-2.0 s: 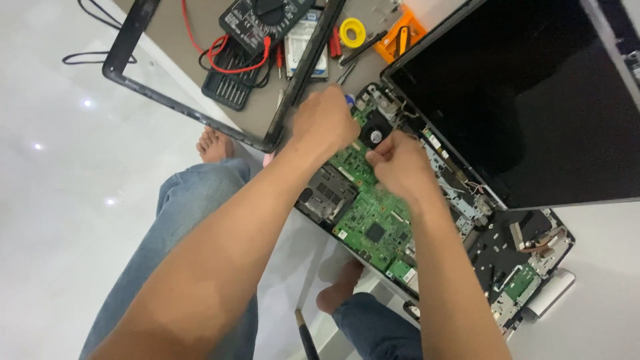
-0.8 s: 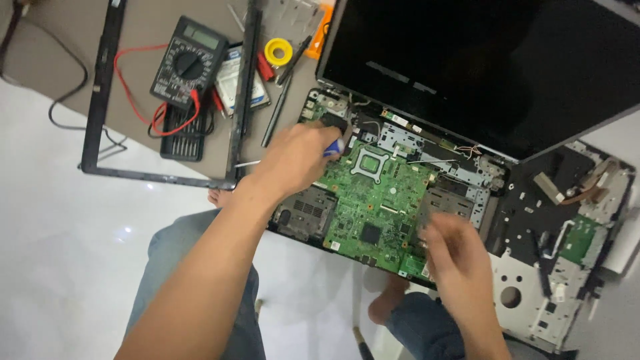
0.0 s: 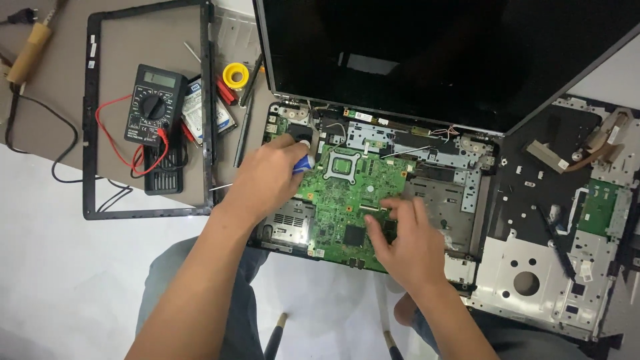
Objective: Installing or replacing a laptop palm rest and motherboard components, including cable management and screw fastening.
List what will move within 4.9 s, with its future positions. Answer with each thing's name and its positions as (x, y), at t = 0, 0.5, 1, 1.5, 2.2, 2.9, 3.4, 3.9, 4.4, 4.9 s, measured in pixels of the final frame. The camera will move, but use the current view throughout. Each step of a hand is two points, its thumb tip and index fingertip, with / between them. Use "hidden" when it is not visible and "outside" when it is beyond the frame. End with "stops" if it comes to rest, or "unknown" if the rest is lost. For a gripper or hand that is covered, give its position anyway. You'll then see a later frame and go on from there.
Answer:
blue-handled screwdriver: (301, 164) (301, 161) (303, 151) (272, 146) (289, 151) (192, 130) (225, 119) (185, 76) (165, 51) (206, 49)
left hand: (296, 172)/(310, 154) (300, 171)/(306, 152) (300, 166)/(297, 151) (288, 158)/(280, 145) (300, 172)/(279, 160) (155, 74)/(191, 112) (193, 89)/(214, 111) (184, 96)/(174, 84) (172, 74)/(154, 56) (216, 63)/(196, 41)
right hand: (373, 219)/(388, 204) (371, 217)/(386, 203) (372, 217)/(386, 202) (369, 216)/(384, 203) (369, 224)/(387, 208) (382, 219)/(392, 210) (410, 209)/(418, 194) (484, 198)/(497, 179) (469, 189)/(487, 176) (468, 185)/(484, 175)

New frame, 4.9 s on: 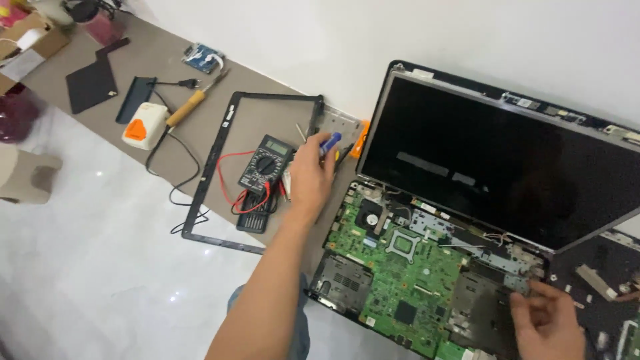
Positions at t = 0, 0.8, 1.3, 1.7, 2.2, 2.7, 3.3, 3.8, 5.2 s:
blue-handled screwdriver: (331, 142) (341, 145) (334, 148) (324, 187) (412, 266) (413, 270) (417, 272) (415, 295) (334, 214)
left hand: (334, 151)/(327, 136) (344, 155)/(342, 140) (338, 158)/(331, 143) (302, 193)/(295, 185) (385, 259)/(389, 257) (386, 264)/(388, 257) (396, 267)/(390, 258) (398, 293)/(393, 306) (324, 216)/(317, 235)
right hand: (517, 298)/(535, 292) (512, 303)/(533, 294) (515, 303)/(534, 296) (483, 295)/(471, 278) (507, 305)/(492, 278) (507, 301)/(499, 288) (506, 302)/(496, 293) (491, 305)/(485, 296) (432, 311)/(433, 293)

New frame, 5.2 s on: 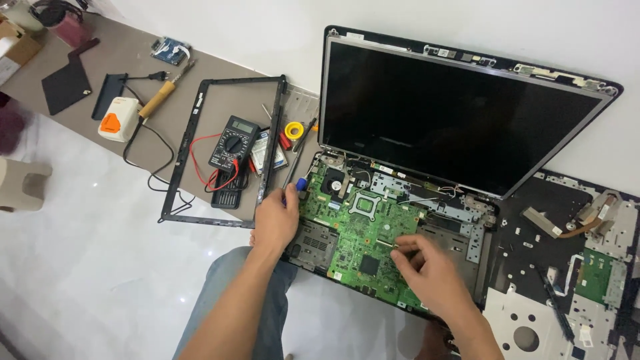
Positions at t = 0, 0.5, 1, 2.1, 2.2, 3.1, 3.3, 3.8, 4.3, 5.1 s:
blue-handled screwdriver: (301, 185) (303, 185) (309, 189) stops
left hand: (291, 188)/(288, 207) (294, 189)/(291, 203) (305, 199)/(298, 202) (305, 191)/(293, 177) (310, 193)/(295, 176) (318, 194)/(301, 176) (311, 191)/(298, 178) (311, 197)/(300, 183) (305, 191)/(293, 178) (312, 199)/(306, 181)

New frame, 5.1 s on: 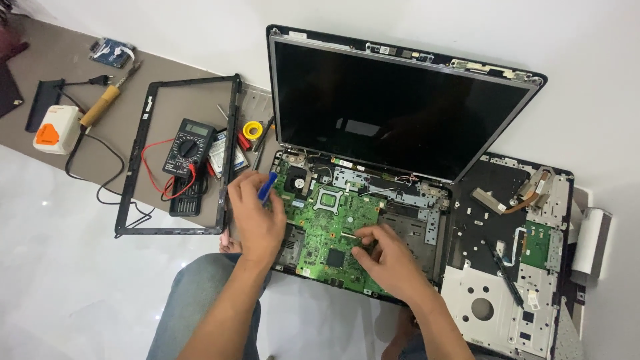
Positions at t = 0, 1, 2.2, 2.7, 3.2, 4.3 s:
blue-handled screwdriver: (270, 181) (260, 178) (268, 186) (285, 215) (308, 228) (308, 228)
black screen bezel frame: (182, 156) (182, 156) (182, 156) (182, 156) (185, 155) (89, 111)
left hand: (272, 195)/(264, 177) (258, 178)/(240, 176) (271, 193)/(263, 184) (286, 224)/(282, 209) (232, 206)/(205, 197) (100, 279)/(65, 265)

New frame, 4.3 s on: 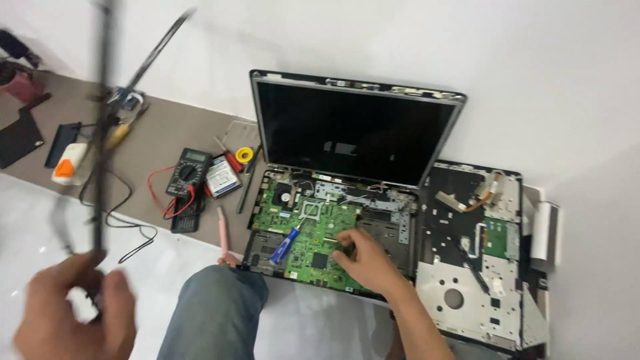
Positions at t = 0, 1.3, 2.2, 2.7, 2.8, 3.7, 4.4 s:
black screen bezel frame: (106, 140) (376, 269) (429, 227) (414, 227) (425, 245) (437, 266) (428, 262)
left hand: (112, 274)/(85, 262) (286, 358)/(280, 354) (310, 168)/(327, 147) (266, 167)/(304, 181) (296, 194)/(316, 202) (263, 203)/(254, 211) (252, 191)/(250, 208)
right hand: (338, 256)/(339, 241) (482, 236)/(474, 217) (415, 167)/(396, 146) (380, 155)/(365, 145) (381, 175)/(363, 165) (414, 210)/(440, 207) (407, 204)/(430, 228)

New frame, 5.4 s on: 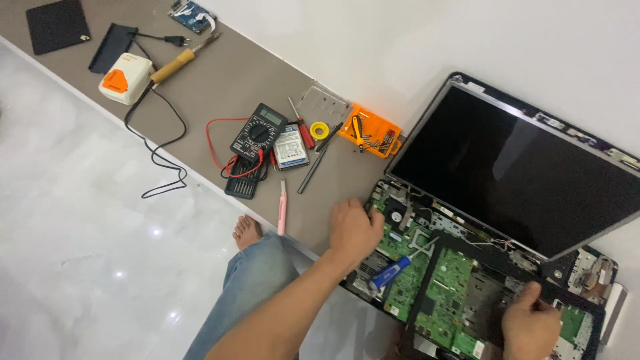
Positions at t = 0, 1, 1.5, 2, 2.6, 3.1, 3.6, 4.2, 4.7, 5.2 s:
black screen bezel frame: (505, 322) (514, 331) stops
pink-handled tool: (282, 208) (284, 197) (345, 198) stops
long grey metal tool: (311, 171) (311, 171) (311, 171) (321, 169) (333, 167) (336, 164) (337, 164) (394, 270) (395, 270) (388, 271)
left hand: (374, 210)/(361, 212) (287, 204)/(274, 217) (338, 203)/(328, 198) (315, 153)/(311, 154) (342, 183)/(322, 172) (336, 181)/(328, 175) (338, 180)/(325, 180) (394, 291)/(392, 282) (400, 294)/(398, 283) (396, 294)/(394, 286)
right hand: (535, 286)/(532, 312) (509, 294)/(512, 319) (513, 296)/(525, 316) (522, 290)/(525, 313) (529, 290)/(530, 314) (558, 290)/(575, 294) (542, 283)/(559, 278) (451, 270)/(435, 264) (451, 274)/(437, 264) (444, 275)/(431, 268)

